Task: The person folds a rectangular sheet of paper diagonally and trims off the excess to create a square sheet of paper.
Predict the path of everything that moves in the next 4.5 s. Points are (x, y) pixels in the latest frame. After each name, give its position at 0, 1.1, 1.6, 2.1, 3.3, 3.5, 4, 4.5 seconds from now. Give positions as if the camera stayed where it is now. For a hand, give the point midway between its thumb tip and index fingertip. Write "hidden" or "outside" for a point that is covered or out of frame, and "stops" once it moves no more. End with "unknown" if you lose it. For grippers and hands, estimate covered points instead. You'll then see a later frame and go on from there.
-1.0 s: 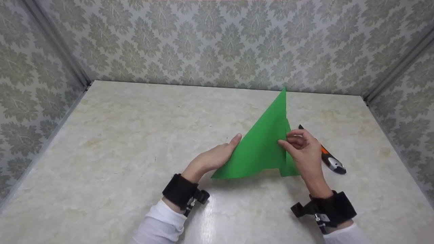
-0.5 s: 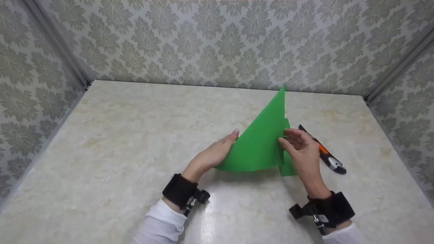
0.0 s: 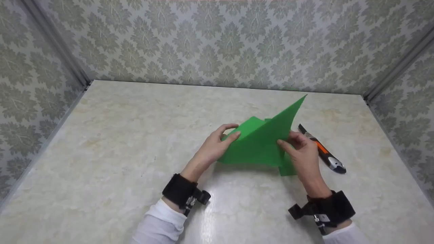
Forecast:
green square sheet of paper: (259, 141) (240, 153) (236, 150) stops
left hand: (235, 127) (219, 151) (214, 147) (213, 145) (209, 154) (210, 154) unknown
right hand: (275, 136) (259, 157) (255, 161) (244, 171) (234, 169) (223, 168) (215, 166) (223, 156)

